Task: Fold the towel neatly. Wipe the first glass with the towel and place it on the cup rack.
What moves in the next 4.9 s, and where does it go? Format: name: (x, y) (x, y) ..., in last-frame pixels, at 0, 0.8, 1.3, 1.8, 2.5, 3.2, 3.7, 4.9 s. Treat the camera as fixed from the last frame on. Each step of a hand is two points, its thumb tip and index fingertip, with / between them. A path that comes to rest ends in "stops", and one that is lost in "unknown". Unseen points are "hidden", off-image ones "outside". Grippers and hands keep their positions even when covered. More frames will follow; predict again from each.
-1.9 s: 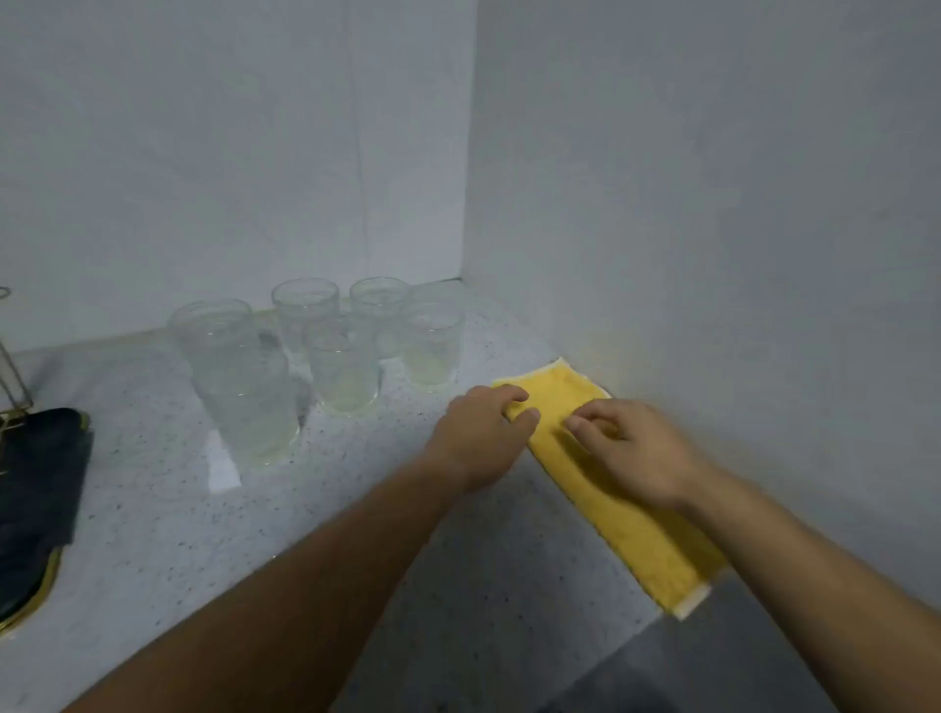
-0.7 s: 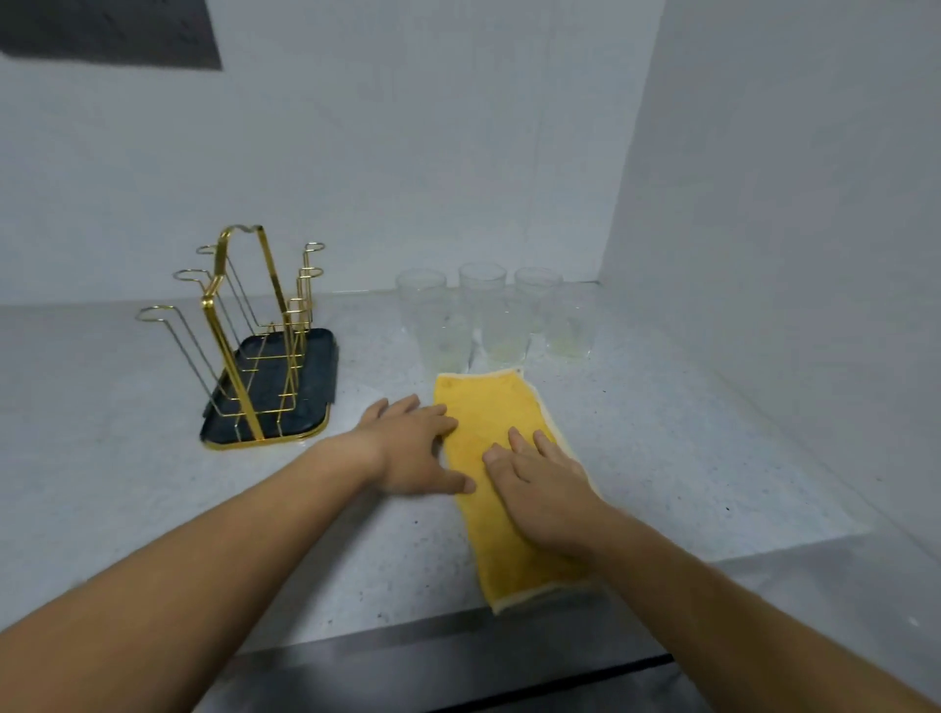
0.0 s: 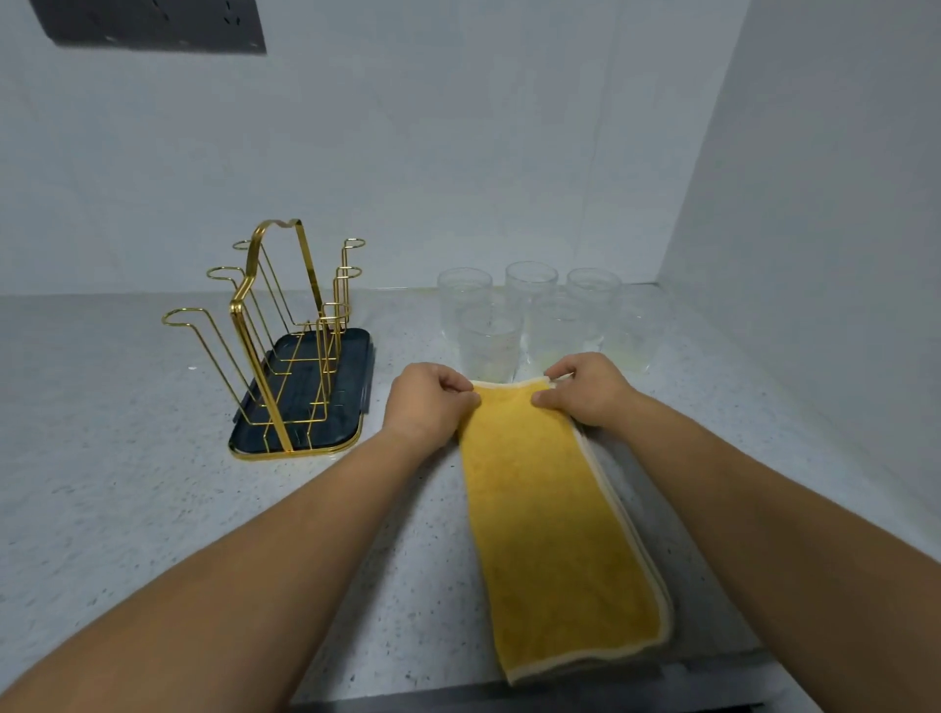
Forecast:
yellow towel: (551, 522) (546, 489) (562, 543) (563, 543) (564, 542) (677, 439) (707, 345) (589, 385)
clear ribbed drinking glass: (629, 338) (629, 338) (629, 338) (629, 338) (629, 338) (629, 338) (640, 325) (536, 378)
left hand: (475, 397)/(474, 397) (487, 377)/(483, 369) (523, 557)/(513, 552) (527, 642)/(535, 593) (522, 518)/(485, 460) (633, 363)/(625, 377) (654, 346)/(601, 315) (570, 366)/(550, 348)
right hand: (530, 397)/(546, 378) (579, 376)/(581, 362) (626, 532)/(622, 521) (624, 621)/(596, 578) (582, 491)/(587, 459) (708, 393)/(670, 389) (716, 316)/(702, 308) (588, 343)/(552, 321)

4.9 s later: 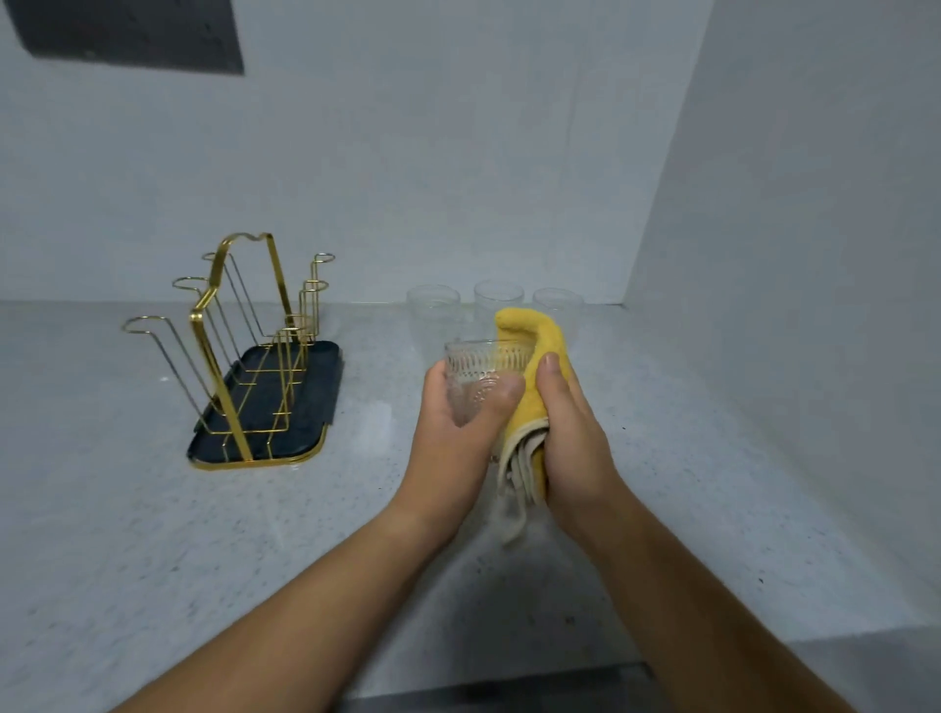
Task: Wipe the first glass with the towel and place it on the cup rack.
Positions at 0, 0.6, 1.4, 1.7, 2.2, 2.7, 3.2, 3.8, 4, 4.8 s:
yellow towel: (535, 397) (453, 461) (468, 402) (472, 408) (466, 442) (499, 407) (497, 411) (482, 438) (479, 427) (474, 411)
clear ribbed drinking glass: (485, 390) (416, 404) (422, 399) (426, 393) (428, 401) (454, 401) (448, 413) (447, 387) (434, 388) (435, 363)
left hand: (514, 378)/(500, 362) (432, 383)/(412, 368) (412, 341)/(446, 356) (448, 365)/(425, 374) (441, 363)/(435, 368) (451, 355)/(458, 374) (474, 378)/(461, 375) (427, 344)/(445, 358) (481, 374)/(454, 357) (475, 347)/(453, 337)
right hand: (533, 357)/(503, 336) (472, 428)/(448, 399) (476, 355)/(448, 361) (493, 377)/(482, 349) (473, 408)/(457, 381) (518, 367)/(493, 353) (505, 367)/(473, 358) (497, 397)/(481, 365) (491, 382)/(466, 357) (494, 369)/(466, 351)

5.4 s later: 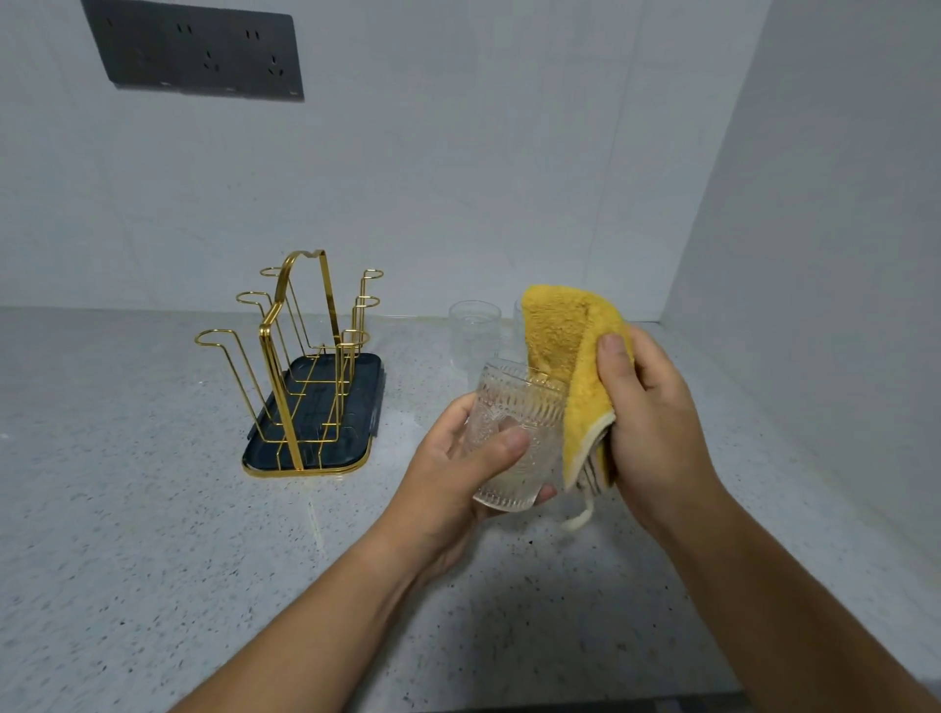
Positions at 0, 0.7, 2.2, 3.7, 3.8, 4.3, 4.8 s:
yellow towel: (578, 375) (548, 437) (493, 436) (478, 438) (482, 439) (471, 462) (489, 441)
clear ribbed drinking glass: (518, 437) (486, 465) (477, 437) (478, 439) (481, 436) (470, 459) (484, 440)
left hand: (533, 442)/(521, 402) (500, 459)/(496, 427) (445, 408)/(454, 405) (452, 385)/(512, 423) (447, 378)/(483, 407) (462, 404)/(492, 450) (455, 379)/(464, 427)
right hand: (602, 328)/(572, 323) (548, 537)/(518, 428) (473, 468)/(455, 467) (468, 433)/(470, 480) (492, 379)/(510, 468) (462, 475)/(459, 508) (503, 387)/(494, 477)

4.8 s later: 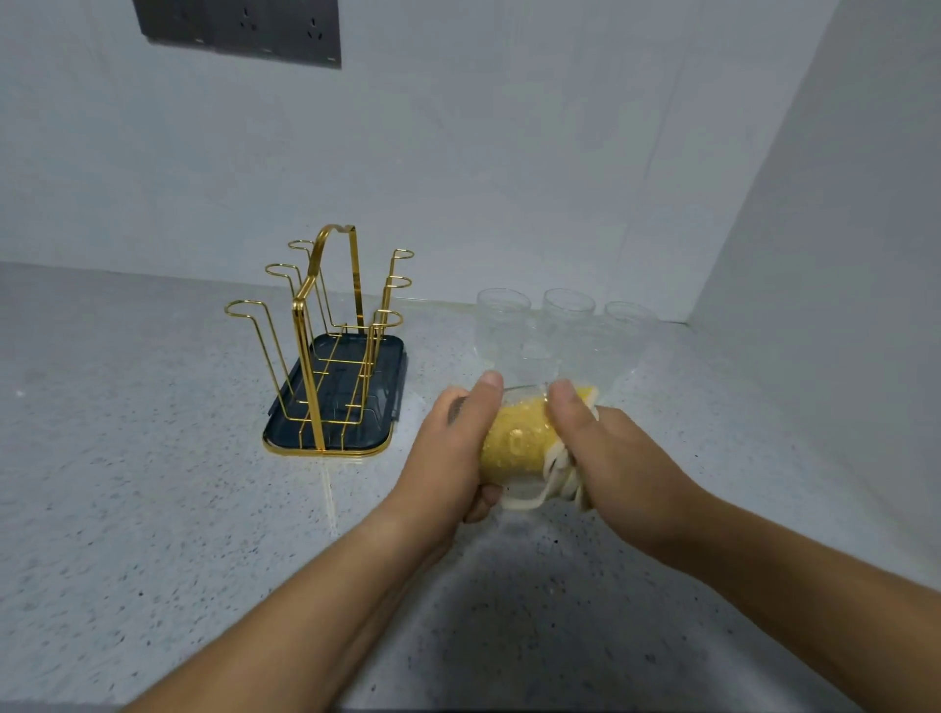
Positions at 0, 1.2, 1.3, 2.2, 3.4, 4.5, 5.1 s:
yellow towel: (532, 438) (553, 429) (533, 433) (534, 439) (567, 442) (569, 446) (581, 450)
clear ribbed drinking glass: (520, 435) (518, 423) (526, 430) (530, 434) (509, 431) (522, 424) (537, 414)
left hand: (494, 370)/(499, 420) (498, 371)/(499, 398) (483, 368)/(502, 415) (506, 375)/(531, 432) (453, 388)/(487, 421) (497, 406)/(515, 437) (494, 365)/(510, 411)
right hand: (554, 382)/(532, 475) (564, 347)/(520, 434) (548, 384)/(546, 469) (546, 381)/(550, 464) (633, 391)/(556, 399) (562, 422)/(562, 448) (580, 405)/(567, 431)

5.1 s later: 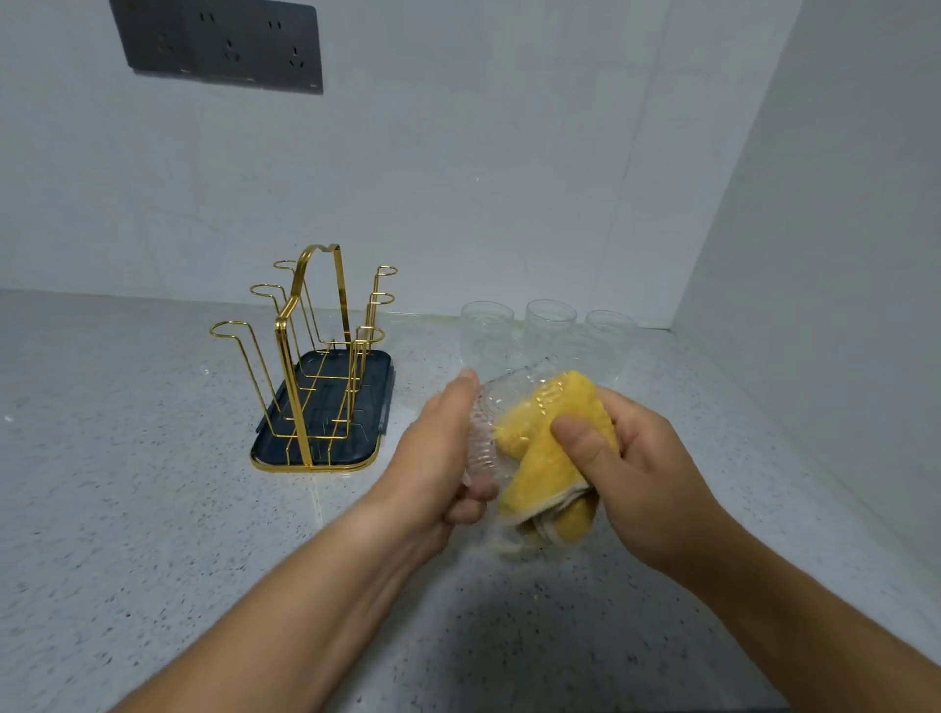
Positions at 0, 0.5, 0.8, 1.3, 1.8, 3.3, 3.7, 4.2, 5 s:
yellow towel: (553, 456) (548, 446) (544, 464) (537, 466) (568, 465) (584, 390) (588, 405) (591, 429) (538, 540)
clear ribbed drinking glass: (515, 423) (506, 413) (500, 438) (498, 435) (508, 464) (515, 420) (530, 409) (540, 424) (440, 440)
left hand: (472, 376)/(489, 421) (485, 366)/(481, 406) (488, 393)/(529, 455) (484, 394)/(501, 457) (570, 454)/(571, 452) (552, 390)/(548, 384) (566, 418)/(563, 372) (584, 432)/(575, 393) (486, 437)/(444, 405)
right hand: (549, 413)/(540, 438) (563, 385)/(543, 429) (532, 449)/(545, 469) (523, 423)/(539, 458) (546, 396)/(555, 446) (642, 356)/(574, 348) (648, 400)/(558, 374) (625, 402)/(553, 386) (497, 500)/(492, 478)

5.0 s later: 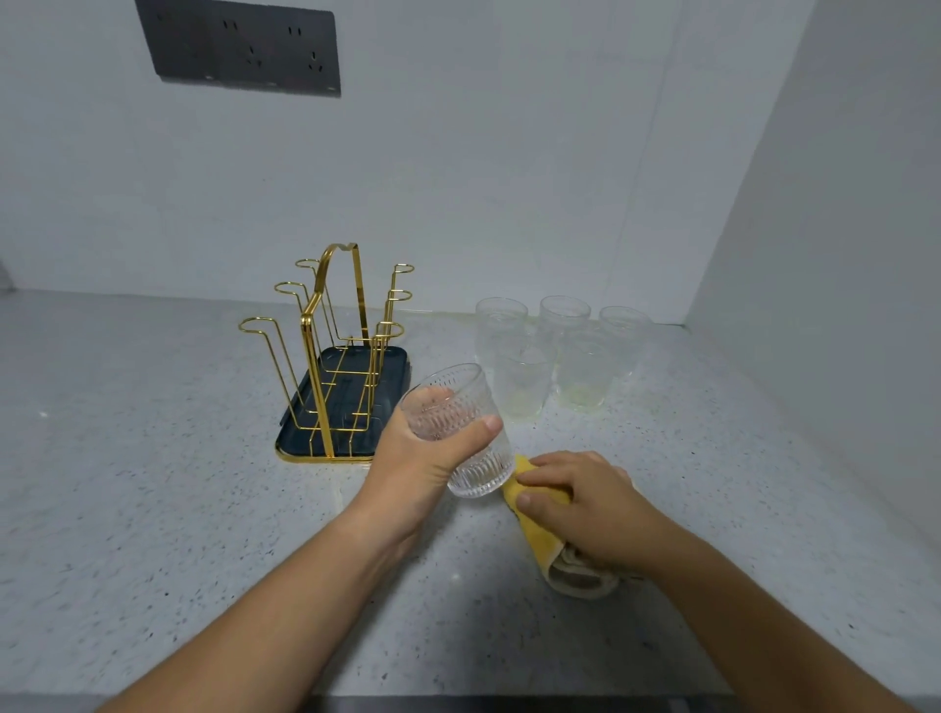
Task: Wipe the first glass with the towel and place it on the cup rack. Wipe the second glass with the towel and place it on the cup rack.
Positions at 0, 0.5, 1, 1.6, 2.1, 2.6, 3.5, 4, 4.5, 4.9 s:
yellow towel: (553, 532) (571, 518) stops
clear ribbed drinking glass: (459, 431) (458, 311) (396, 180) (258, 154) (294, 244) (306, 281) (311, 293) stops
left hand: (504, 427)/(462, 397) (518, 332)/(448, 278) (348, 84)/(346, 104) (274, 172)/(262, 151) (304, 255)/(294, 234) (311, 299)/(308, 267) (281, 296)/(272, 262) (375, 163)/(363, 133) (546, 390)/(487, 346) (539, 396)/(515, 356)
right hand: (514, 490)/(509, 470) (506, 318)/(437, 319) (420, 142)/(413, 152) (235, 134)/(274, 116) (306, 156)/(307, 204) (320, 190)/(318, 246) (339, 170)/(335, 222) (515, 241)/(508, 259) (572, 377)/(571, 370) (544, 380)/(543, 355)

